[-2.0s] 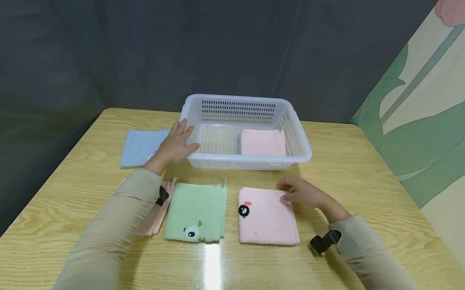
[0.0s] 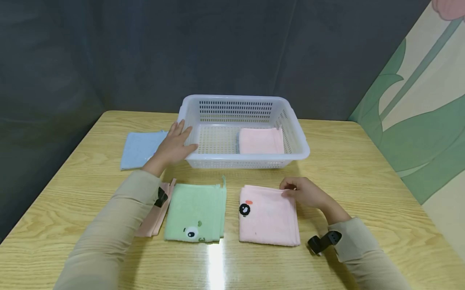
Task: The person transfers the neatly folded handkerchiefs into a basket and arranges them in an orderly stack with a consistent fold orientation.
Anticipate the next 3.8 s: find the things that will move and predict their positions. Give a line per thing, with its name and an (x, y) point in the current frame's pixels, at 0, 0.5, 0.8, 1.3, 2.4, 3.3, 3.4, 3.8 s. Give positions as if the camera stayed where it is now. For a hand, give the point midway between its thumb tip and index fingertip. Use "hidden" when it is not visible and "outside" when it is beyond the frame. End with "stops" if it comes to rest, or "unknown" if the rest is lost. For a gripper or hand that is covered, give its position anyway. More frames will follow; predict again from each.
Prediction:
pink handkerchief with black emblem: (269, 215) (269, 213) (269, 211) (269, 207) (267, 182) (269, 165) (270, 163) (270, 156)
right hand: (286, 193) (287, 190) (289, 187) (291, 182) (294, 162) (299, 146) (299, 144) (300, 138)

